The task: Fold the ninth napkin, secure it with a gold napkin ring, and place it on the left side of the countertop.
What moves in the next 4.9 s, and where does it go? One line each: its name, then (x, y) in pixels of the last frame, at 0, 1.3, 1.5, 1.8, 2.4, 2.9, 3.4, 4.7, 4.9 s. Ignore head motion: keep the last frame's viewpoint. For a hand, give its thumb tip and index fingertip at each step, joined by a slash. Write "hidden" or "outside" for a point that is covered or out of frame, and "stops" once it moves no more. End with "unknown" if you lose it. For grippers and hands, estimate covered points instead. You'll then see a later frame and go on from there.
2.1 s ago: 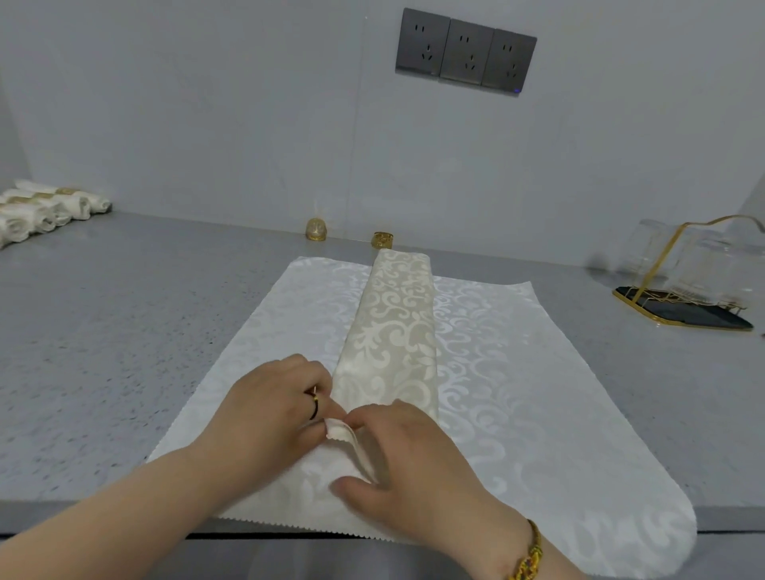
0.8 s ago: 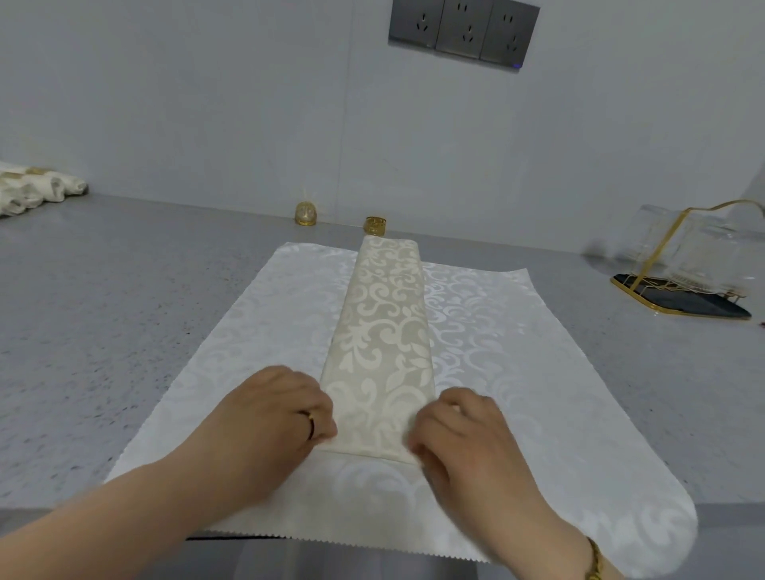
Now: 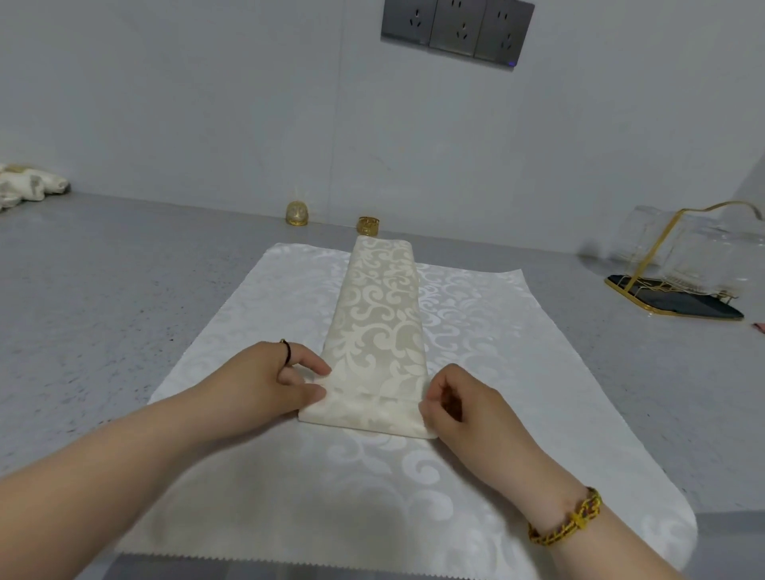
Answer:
cream patterned napkin: (374, 341) (371, 356) (372, 352) (370, 348) (373, 332) (375, 345) (368, 356) (371, 330) (373, 326)
left hand: (328, 382)/(333, 373) (319, 386)/(319, 385) (312, 431)/(324, 428) (327, 392)/(348, 359) (320, 396)/(332, 393) (330, 392)/(348, 364) (316, 382)/(312, 374) (306, 375)/(325, 375) (332, 353)/(349, 336)
right hand: (419, 395)/(430, 405) (405, 409)/(420, 411) (406, 448)/(403, 428) (404, 415)/(400, 391) (405, 416)/(408, 398) (417, 406)/(396, 397) (420, 391)/(419, 379) (415, 392)/(410, 373) (418, 379)/(402, 359)

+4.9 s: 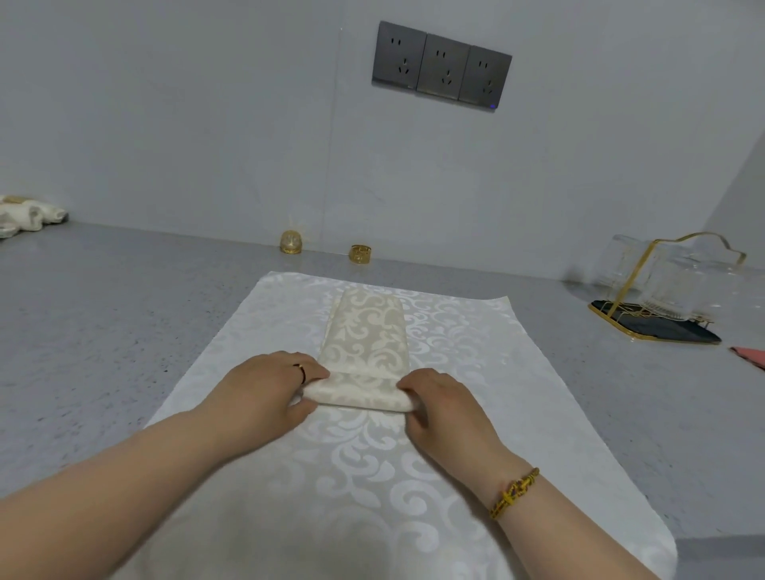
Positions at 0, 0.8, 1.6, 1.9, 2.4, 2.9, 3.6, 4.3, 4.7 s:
cream patterned napkin: (363, 356) (349, 409) (346, 396) (342, 385) (340, 373) (338, 376) (323, 375) (323, 419) (322, 400)
left hand: (324, 383)/(341, 366) (307, 420)/(306, 426) (305, 363)/(302, 348) (293, 366)/(310, 348) (313, 412)/(319, 352) (318, 399)/(331, 381) (310, 390)/(301, 373) (285, 428)/(291, 410) (296, 368)/(292, 377)
right hand: (408, 408)/(392, 388) (388, 420)/(393, 436) (381, 461)/(376, 415) (380, 419)/(389, 420) (370, 375)/(397, 366) (375, 406)/(367, 380) (356, 370)/(365, 364) (362, 425)/(350, 406) (352, 372)/(377, 395)

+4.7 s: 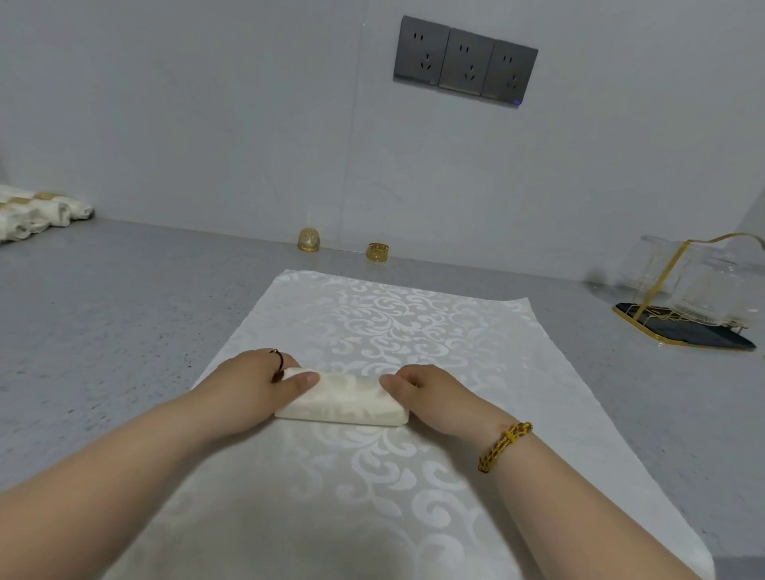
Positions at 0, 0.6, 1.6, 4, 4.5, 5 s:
cream patterned napkin: (344, 399) (364, 395) (369, 390) (248, 312) (301, 310) (318, 341)
gold Greek-key napkin ring: (378, 251) (378, 251) (378, 251) (354, 253) (341, 309) (352, 318)
left hand: (318, 367)/(314, 375) (365, 394)/(388, 361) (380, 390)/(382, 367) (271, 305)/(259, 294) (334, 305)/(332, 285) (341, 337)/(342, 324)
right hand: (375, 372)/(400, 396) (371, 358)/(383, 372) (382, 388)/(375, 378) (349, 254)/(367, 244) (339, 322)/(346, 312) (339, 336)/(357, 306)

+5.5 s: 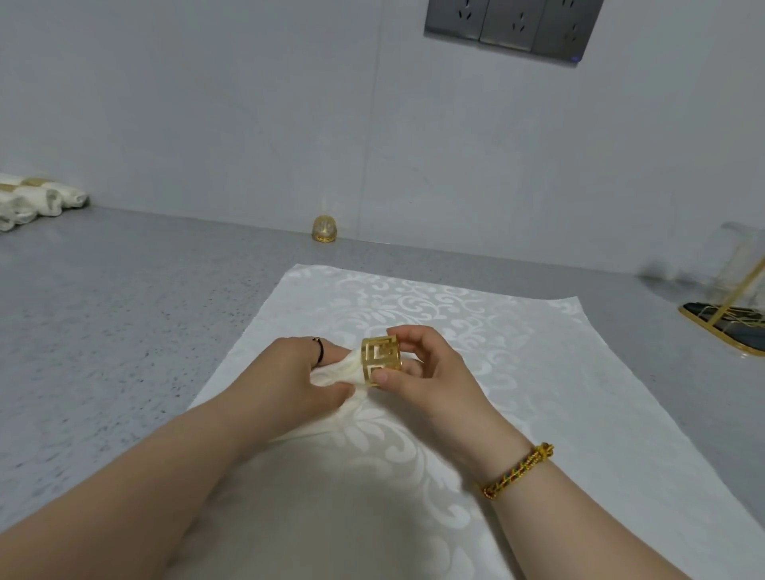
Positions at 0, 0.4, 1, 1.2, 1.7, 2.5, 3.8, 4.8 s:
cream patterned napkin: (336, 385) (335, 377) (332, 382) (338, 380) (340, 386) (366, 379) (309, 398) (303, 419)
gold Greek-key napkin ring: (381, 359) (390, 350) (370, 361) (362, 363) (369, 374) (355, 382) (321, 363) (328, 381)
left hand: (354, 380)/(367, 377) (351, 366)/(363, 338) (357, 367)/(353, 341) (359, 368)/(352, 331) (367, 375)/(363, 338) (372, 379)/(377, 344) (356, 384)/(335, 369) (357, 422)/(344, 399)
right hand: (365, 375)/(378, 334) (372, 375)/(377, 327) (357, 383)/(369, 336) (350, 382)/(369, 329) (372, 380)/(366, 379) (378, 370)/(384, 376) (346, 374)/(355, 368) (351, 390)/(350, 394)

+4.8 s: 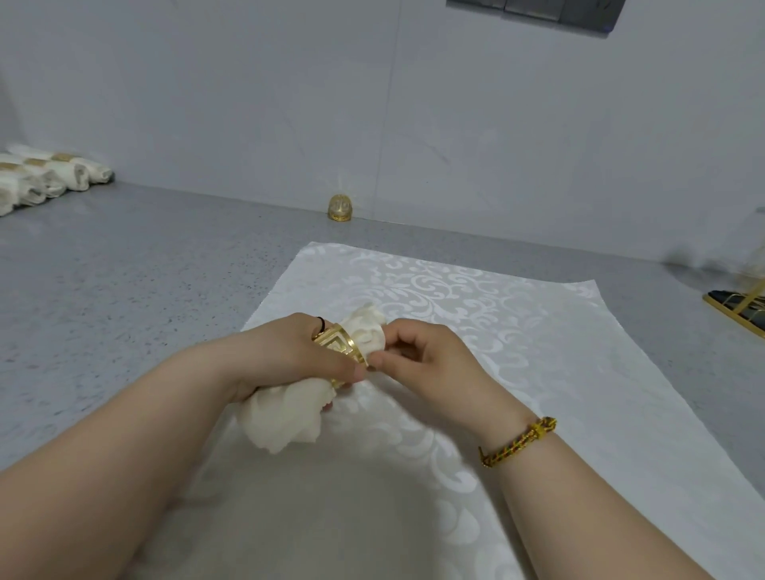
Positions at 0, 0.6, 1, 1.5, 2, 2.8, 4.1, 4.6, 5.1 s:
cream patterned napkin: (317, 383) (316, 383) (314, 377) (354, 345) (380, 359) (355, 360) (362, 355) outside outside
gold Greek-key napkin ring: (341, 348) (341, 350) (334, 344) (343, 347) (359, 357) (362, 361) (335, 351) outside outside
left hand: (368, 387)/(356, 367) (364, 399)/(354, 365) (361, 387)/(346, 365) (356, 361)/(347, 331) (367, 350)/(375, 325) (329, 372)/(340, 331) (336, 419)/(339, 349) outside outside
right hand: (363, 359)/(362, 361) (366, 356)/(374, 355) (377, 336)/(380, 339) (386, 348)/(387, 355) (386, 347)/(400, 336) (376, 387)/(374, 319) (363, 373)/(378, 309) (146, 354)/(224, 326) (96, 342)/(186, 302)

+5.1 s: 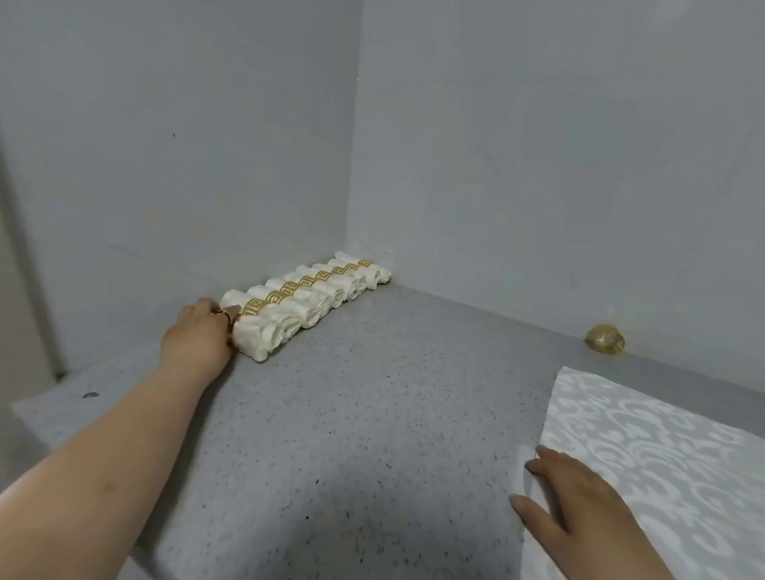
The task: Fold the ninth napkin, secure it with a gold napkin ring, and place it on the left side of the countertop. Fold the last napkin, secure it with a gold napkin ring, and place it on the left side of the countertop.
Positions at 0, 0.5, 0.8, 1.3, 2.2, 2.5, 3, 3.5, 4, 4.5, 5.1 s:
cream patterned napkin: (247, 335) (237, 331) (232, 333) (232, 333) (232, 333) hidden hidden hidden hidden hidden hidden
white patterned napkin: (669, 490) (669, 490) (669, 490) outside outside outside outside outside outside outside outside
left hand: (231, 326)/(234, 301) (206, 341)/(203, 290) (287, 381)/(300, 351) outside outside outside unknown
right hand: (553, 524)/(508, 440) (517, 512)/(505, 437) (531, 472)/(528, 441) outside outside unknown

